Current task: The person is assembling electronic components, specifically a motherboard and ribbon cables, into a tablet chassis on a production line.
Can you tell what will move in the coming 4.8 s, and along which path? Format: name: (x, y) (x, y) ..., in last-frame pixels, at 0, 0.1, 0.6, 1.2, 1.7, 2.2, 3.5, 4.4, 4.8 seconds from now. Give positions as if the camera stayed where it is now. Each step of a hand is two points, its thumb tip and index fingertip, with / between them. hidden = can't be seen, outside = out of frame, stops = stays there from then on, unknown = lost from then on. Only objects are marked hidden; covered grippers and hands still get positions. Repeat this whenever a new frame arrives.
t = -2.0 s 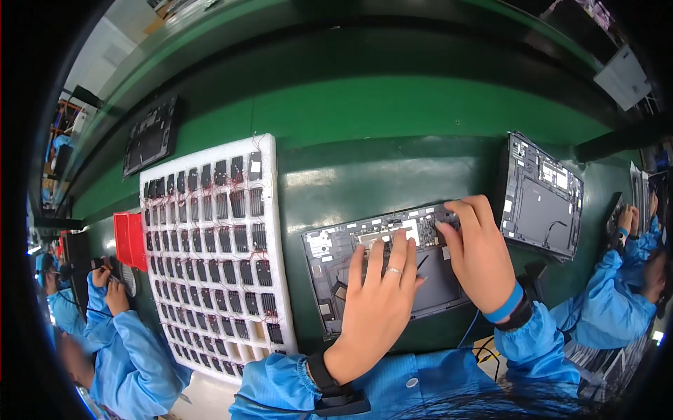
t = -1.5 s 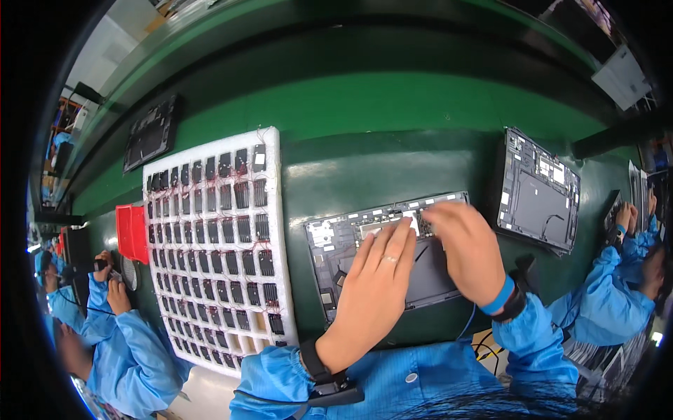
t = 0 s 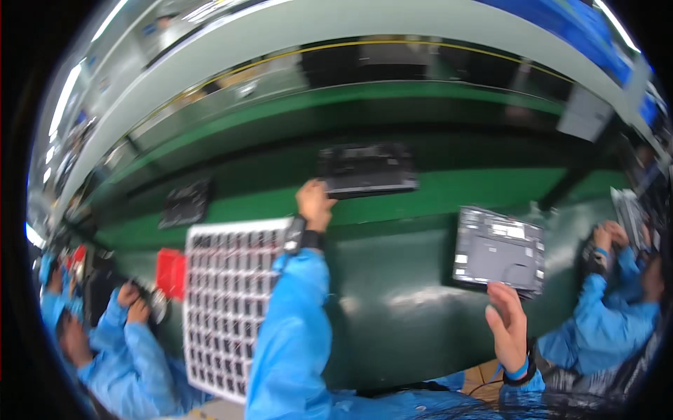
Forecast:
gray tablet chassis: (367, 170) (293, 193) stops
gray tablet chassis: (500, 251) (500, 251) (498, 255) (390, 309) stops
motherboard with silver shields: (507, 230) (507, 230) (509, 229) (393, 286) stops
small black speaker with wires: hidden hidden hidden hidden hidden (262, 325) (247, 338) (343, 365) (374, 328)
left hand: (330, 190)/(325, 187) (317, 174)/(310, 175) (449, 257)/(447, 235) (336, 350)/(323, 333) (292, 335)/(280, 329) (254, 327)/(260, 324) (237, 339)/(230, 331) (332, 353)/(337, 343) (363, 336)/(366, 318)
right hand: (488, 313)/(492, 288) (530, 290)/(537, 272) (544, 280)/(550, 264) (483, 301)/(484, 285) (446, 328)/(441, 322) (418, 345)/(414, 337) (281, 340)/(277, 321) (349, 356)/(338, 373) (389, 344)/(385, 325)

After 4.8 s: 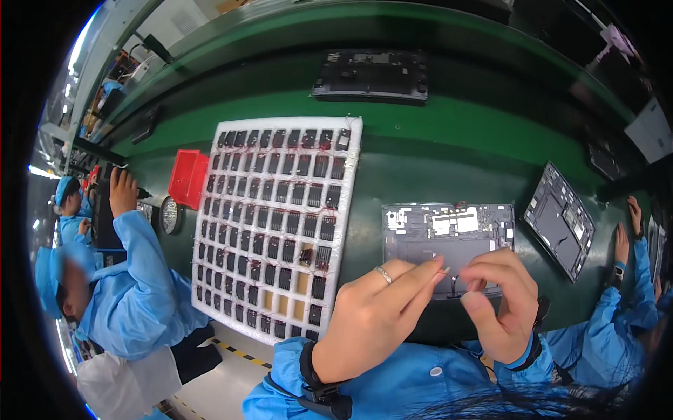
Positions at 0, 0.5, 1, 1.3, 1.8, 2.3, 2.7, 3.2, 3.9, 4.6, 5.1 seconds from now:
motherboard with silver shields: (454, 223) (454, 223) (454, 223) (454, 223) (450, 226) (454, 233) (451, 236) (452, 236) (475, 243) (478, 245) (476, 239)
small black speaker with wires: (446, 273) (411, 303) (407, 296) (403, 285) hidden hidden hidden hidden hidden hidden (357, 250)
left hand: (428, 281)/(440, 258) (454, 290)/(455, 278) (447, 278)/(446, 266) (435, 271)/(435, 261) (398, 240)/(400, 235) (411, 249)/(421, 237) (418, 257)/(426, 242) (410, 252)/(425, 244) (344, 234)/(357, 232) (389, 222)/(389, 221) (354, 243)/(356, 243)
right hand: (459, 296)/(463, 272) (466, 276)/(466, 272) (470, 271)/(464, 267) (475, 248)/(473, 241) (455, 245)/(453, 209) (456, 234)/(453, 217) (453, 236)/(448, 223) (455, 236)/(450, 223) (477, 242)/(471, 230) (478, 233)/(473, 230) (540, 218)/(532, 206)

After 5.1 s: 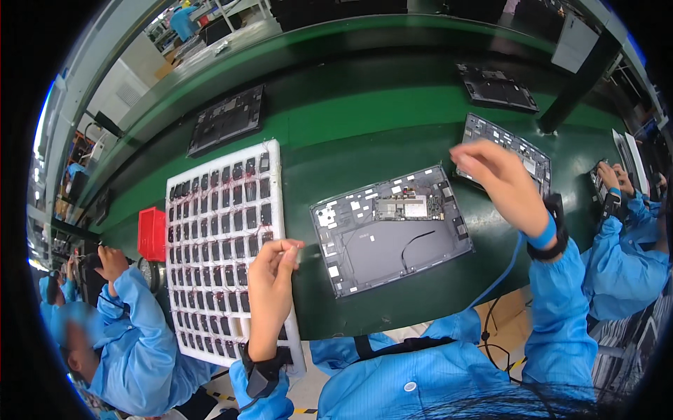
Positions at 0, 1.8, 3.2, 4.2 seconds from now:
gray tablet chassis: (391, 230) (570, 199) (573, 194) (573, 194)
gray tablet chassis: (496, 87) (496, 87) (449, 84) (400, 245)
motherboard with silver shields: (406, 208) (582, 193) hidden hidden
motherboard with silver shields: hidden (492, 70) (455, 62) (408, 217)
small black speaker with wires: (298, 255) (320, 267) hidden (345, 279)
left hand: (292, 249)/(296, 250) (317, 262)/(318, 259) (404, 105)/(404, 107) (337, 281)/(338, 283)
right hand: (464, 161)/(454, 155) (573, 248)/(574, 244) (500, 110)/(504, 108) (444, 248)/(443, 212)

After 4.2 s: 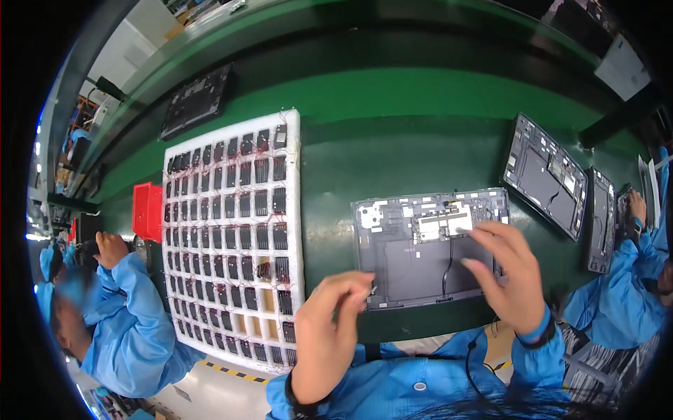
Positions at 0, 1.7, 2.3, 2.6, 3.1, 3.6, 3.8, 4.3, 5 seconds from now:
motherboard with silver shields: (444, 225) (428, 248) stops
left hand: (358, 293)/(360, 294) (397, 268)/(405, 251) (394, 269)/(404, 257) (390, 266)/(400, 258) (400, 271)/(404, 253) (407, 269)/(407, 251) (404, 268)/(405, 251) (406, 268)/(407, 250) (402, 267)/(411, 255)
right hand: (477, 264)/(484, 227) (428, 252)/(414, 230) (432, 255)/(412, 230) (432, 254)/(414, 231) (436, 246)/(421, 226) stops

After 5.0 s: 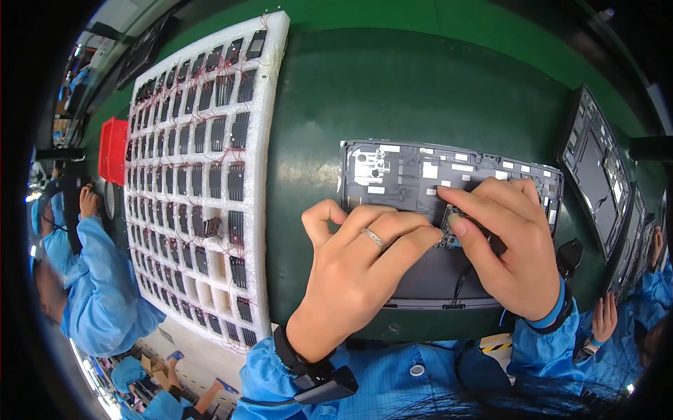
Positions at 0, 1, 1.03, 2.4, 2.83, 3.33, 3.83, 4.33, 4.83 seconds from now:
gray tablet chassis: (628, 241) (628, 241) (628, 241) (624, 246) (621, 228) (628, 238) stops
motherboard with silver shields: (459, 228) hidden hidden (488, 223) (488, 223) (460, 224) (411, 219) (427, 224) (443, 228)
small black speaker with wires: hidden hidden hidden hidden hidden (369, 247) (364, 249) (359, 251) (354, 253)
left hand: (410, 246)/(429, 233) (398, 270)/(405, 262) (382, 264)/(383, 257) (284, 161)/(285, 158) (327, 184)/(325, 181) (405, 239)/(402, 229) (363, 221)/(361, 216) (346, 214)/(354, 202) (400, 242)/(400, 229)
right hand: (466, 226)/(449, 192) (427, 256)/(439, 249) (403, 258)/(418, 251) (621, 185)/(630, 206) (616, 212)/(621, 210) (452, 273)/(462, 232) (426, 234)/(423, 205) (399, 220)/(402, 195) (438, 222)/(437, 201)

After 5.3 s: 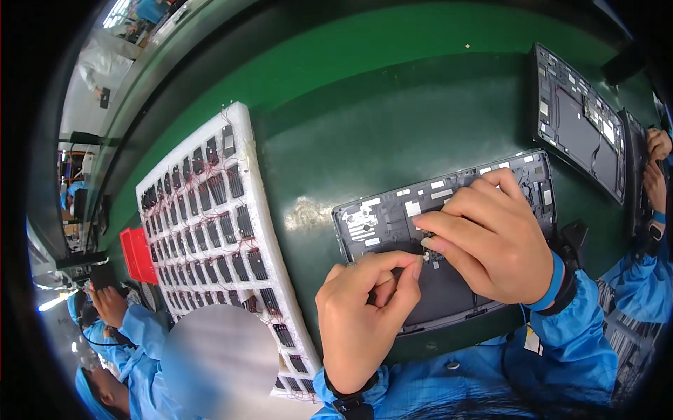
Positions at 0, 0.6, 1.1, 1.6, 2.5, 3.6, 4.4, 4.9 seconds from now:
motherboard with silver shields: (439, 249) (435, 246) (442, 239) (452, 239) (445, 247) (450, 248) (449, 243) (479, 237)
small black speaker with wires: (374, 296) (373, 296) (388, 301) (404, 306) (406, 297) (414, 300) (414, 294) (390, 292)
left hand: (413, 270)/(407, 263) (413, 269)/(408, 263) (422, 265)/(422, 250) (435, 275)/(432, 246) (425, 274)/(422, 250) (433, 270)/(434, 253) (431, 271)/(429, 245) (435, 264)/(421, 245)
right hand: (438, 246)/(426, 222) (436, 247)/(425, 221) (442, 234)/(435, 209) (454, 230)/(445, 209) (444, 271)/(423, 215) (448, 271)/(427, 226) (456, 262)/(421, 209) (508, 232)/(522, 142)

